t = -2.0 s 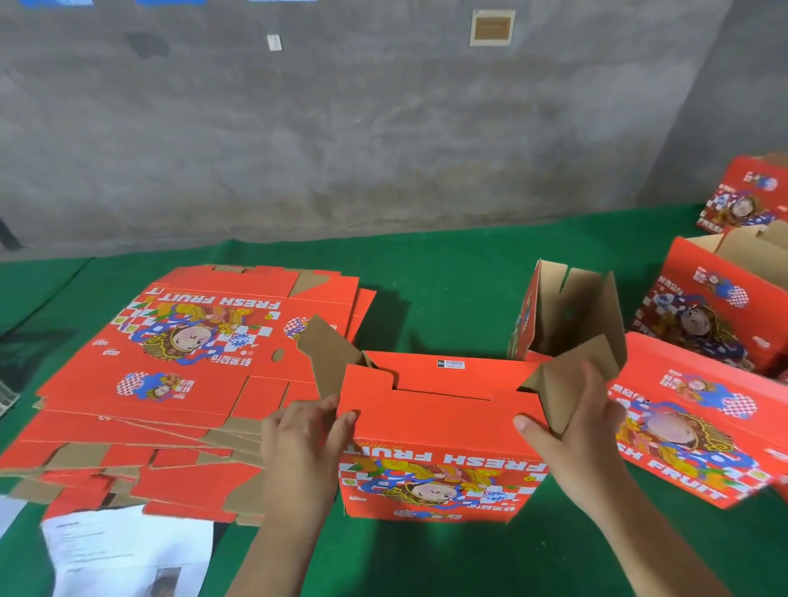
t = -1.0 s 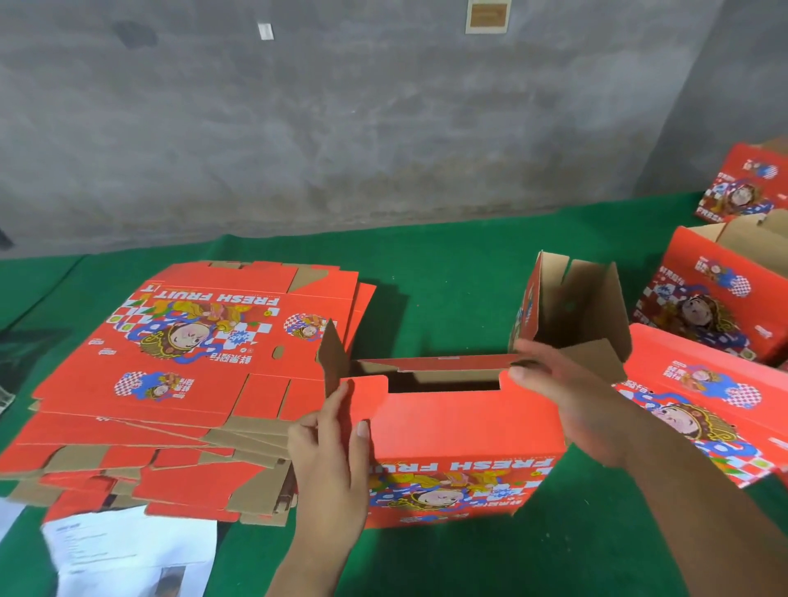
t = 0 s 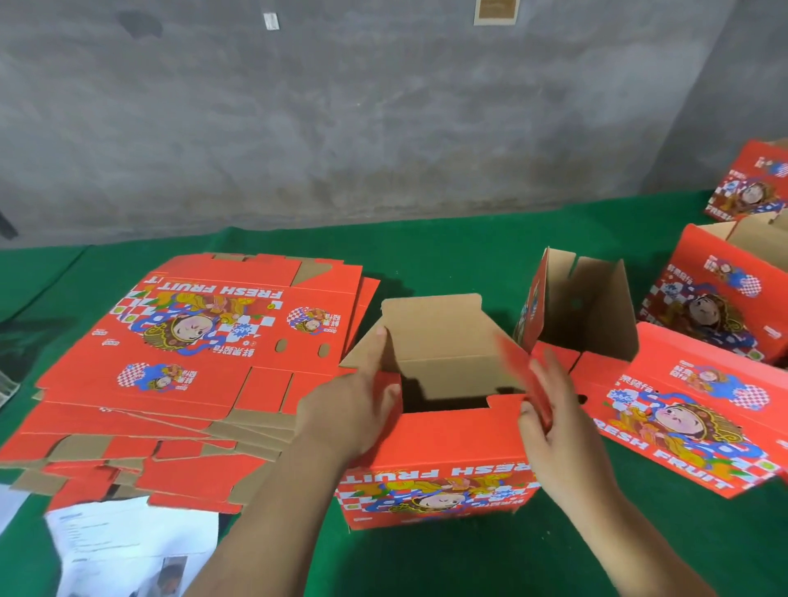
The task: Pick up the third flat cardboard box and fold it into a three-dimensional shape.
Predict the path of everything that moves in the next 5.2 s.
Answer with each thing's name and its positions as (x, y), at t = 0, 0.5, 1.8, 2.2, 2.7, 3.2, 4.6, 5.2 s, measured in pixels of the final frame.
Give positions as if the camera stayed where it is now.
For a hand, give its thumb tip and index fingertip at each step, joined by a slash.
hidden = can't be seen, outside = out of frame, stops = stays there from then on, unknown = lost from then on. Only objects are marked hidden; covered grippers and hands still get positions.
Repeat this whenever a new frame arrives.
red fruit cardboard box: (441, 431) (457, 441) (606, 155) (626, 158) (568, 181) (403, 232) stops
red fruit cardboard box: (207, 330) (207, 330) (207, 330) (207, 330) (207, 330) (218, 328) (471, 380) (453, 413)
red fruit cardboard box: (579, 320) (579, 320) hidden hidden (577, 303) (480, 271) stops
left hand: (398, 378)/(380, 320) (422, 412)/(374, 356) (573, 312)/(569, 235) (587, 320)/(606, 248) (502, 336)/(512, 313) (335, 379)/(317, 351) (411, 445)/(370, 391) (392, 413)/(355, 373)
right hand: (518, 403)/(532, 350) (478, 417)/(515, 361) (568, 278)/(636, 217) (603, 262)/(658, 212) (514, 338)/(559, 309) (374, 385)/(392, 363) (538, 387)/(525, 415) (522, 405)/(526, 384)

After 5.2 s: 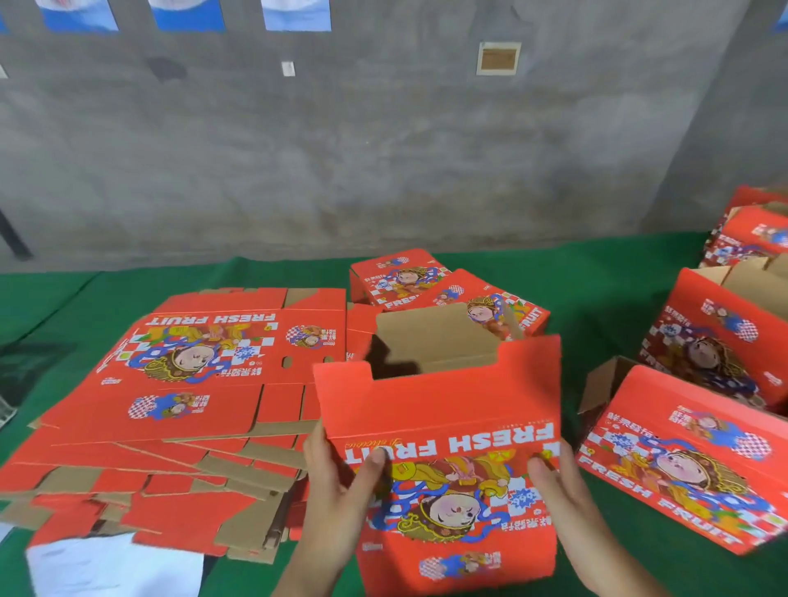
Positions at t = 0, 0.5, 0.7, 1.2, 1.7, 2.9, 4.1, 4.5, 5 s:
red fruit cardboard box: (446, 455) (443, 458) (453, 458) (454, 459) (448, 463) (452, 462) (459, 486) (453, 489) (487, 461)
left hand: (384, 455)/(349, 411) (375, 472)/(366, 465) (373, 466)/(365, 437) (357, 434)/(348, 402) (414, 414)/(407, 357) (402, 342)/(428, 386) (382, 389)/(399, 407) (416, 434)/(362, 389) (399, 425)/(409, 412)
right hand: (516, 450)/(520, 427) (532, 479)/(534, 440) (545, 445)/(537, 444) (541, 447)/(599, 378) (550, 468)/(540, 401) (529, 476)/(515, 435) (521, 405)/(521, 414) (477, 458)/(510, 412) (554, 391)/(562, 390)

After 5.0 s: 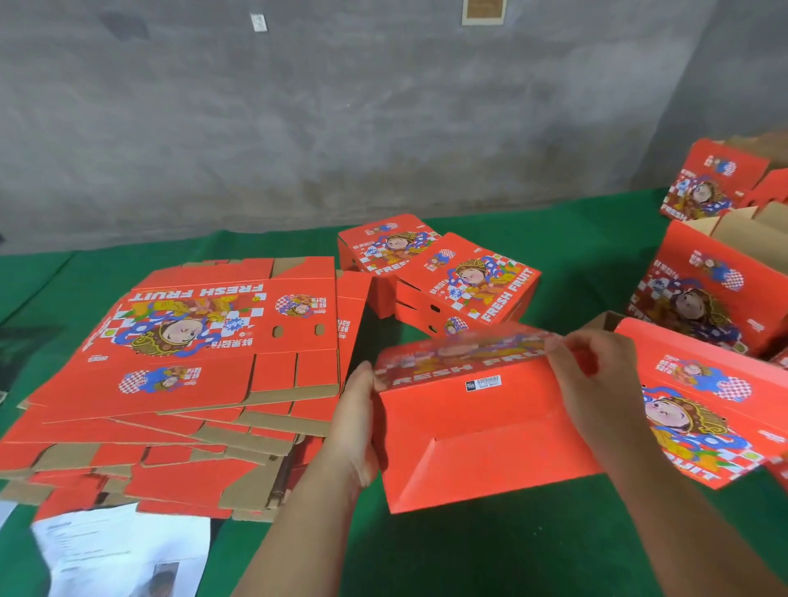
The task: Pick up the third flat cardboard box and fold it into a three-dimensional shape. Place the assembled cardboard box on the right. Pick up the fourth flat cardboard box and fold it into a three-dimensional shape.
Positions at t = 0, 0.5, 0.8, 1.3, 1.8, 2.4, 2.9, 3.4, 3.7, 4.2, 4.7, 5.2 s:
red fruit cardboard box: (480, 412) (463, 340) (461, 320) (435, 244) (457, 248) stops
red fruit cardboard box: (197, 332) (197, 332) (197, 332) (197, 332) (208, 339) (327, 367) (482, 395) (459, 432) (437, 425) (448, 408) (459, 398) (460, 394)
left hand: (393, 385)/(402, 373) (390, 392)/(354, 343) (405, 371)/(405, 338) (427, 303)/(423, 281) (342, 324)/(328, 306) (282, 400)/(249, 376) (400, 431)/(366, 382) (402, 497)/(346, 431) (367, 472)/(333, 418) (371, 460)/(337, 416) (372, 438)/(371, 396) (404, 419)/(405, 392)
right hand: (546, 344)/(553, 344) (520, 405)/(540, 388) (506, 376)/(528, 363) (448, 271)/(439, 278) (367, 329)/(367, 323) (448, 389)/(428, 370) (560, 364)/(523, 377) (559, 369)/(515, 366) (517, 423)/(517, 366) (536, 399)/(523, 379) (540, 382)/(539, 372) (540, 377)/(528, 364)

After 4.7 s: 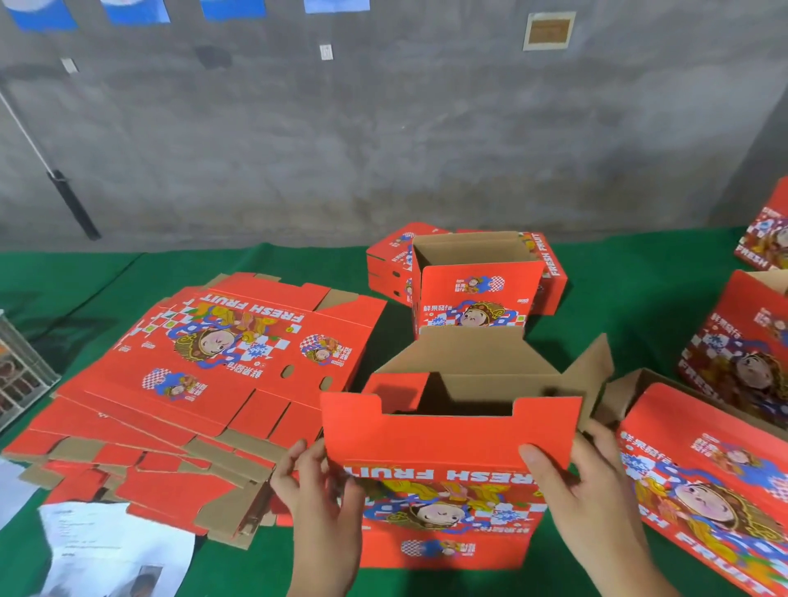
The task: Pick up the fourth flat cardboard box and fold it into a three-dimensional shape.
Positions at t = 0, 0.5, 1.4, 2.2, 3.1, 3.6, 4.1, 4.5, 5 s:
red fruit cardboard box: (449, 449) (454, 445) (452, 473) (452, 466) (462, 464) (459, 464) (499, 437) (501, 391) (478, 402)
left hand: (347, 480)/(342, 439) (373, 469)/(382, 438) (362, 507)/(376, 488) (362, 426)/(352, 385) (405, 350)/(420, 347) (433, 416)/(396, 383) (391, 393)/(378, 390) (425, 436)/(394, 373) (419, 440)/(385, 390)
right hand: (530, 450)/(533, 437) (533, 444)/(524, 425) (546, 461)/(539, 434) (540, 435)/(591, 384) (537, 423)/(526, 428) (465, 435)/(520, 376) (570, 385)/(596, 390) (582, 416)/(574, 396) (522, 443)/(536, 410)

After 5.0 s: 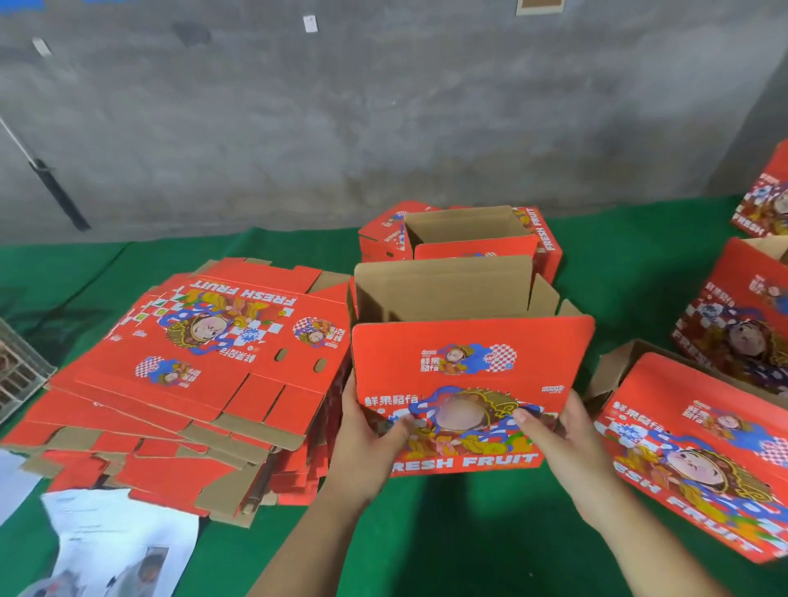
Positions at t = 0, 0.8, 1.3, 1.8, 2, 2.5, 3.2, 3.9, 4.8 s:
red fruit cardboard box: (465, 375) (469, 293) (460, 262) (473, 264) stops
red fruit cardboard box: (228, 336) (228, 336) (228, 336) (249, 350) (296, 352) (437, 387) (438, 435) (439, 417) (439, 431)
left hand: (412, 416)/(378, 369) (420, 364)/(399, 338) (404, 352)/(404, 334) (361, 363)/(362, 347) (399, 372)/(401, 360) (310, 387)/(309, 380) (344, 430)/(336, 409) (348, 425)/(362, 411) (399, 397)/(396, 345)
right hand: (515, 416)/(528, 383) (472, 365)/(490, 338) (449, 324)/(454, 307) (382, 342)/(388, 343) (396, 351)/(398, 332) (570, 357)/(554, 356) (553, 355)/(513, 338) (521, 411)/(523, 391) (522, 409)/(518, 349)

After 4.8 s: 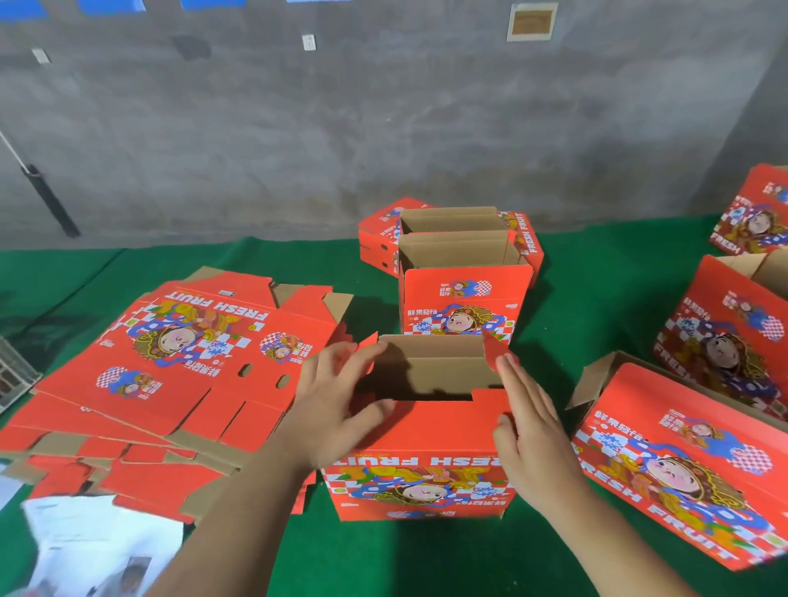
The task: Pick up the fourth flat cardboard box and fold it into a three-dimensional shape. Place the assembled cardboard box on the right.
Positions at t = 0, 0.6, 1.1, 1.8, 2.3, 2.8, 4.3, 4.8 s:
red fruit cardboard box: (425, 437) (423, 439) (422, 443) (427, 369) (433, 278) (470, 359) (497, 332) (560, 295)
left hand: (386, 403)/(385, 352) (371, 351)/(360, 384) (375, 361)/(344, 351) (353, 394)/(344, 355) (378, 381)/(324, 315) (402, 421)/(388, 373) (485, 444)/(469, 396) (448, 422)/(449, 403)
right hand: (506, 416)/(502, 358) (504, 368)/(486, 360) (455, 383)/(485, 358) (501, 379)/(506, 365) (517, 346)/(532, 311) (514, 423)/(543, 383) (477, 432)/(499, 387) (507, 368)/(524, 356)

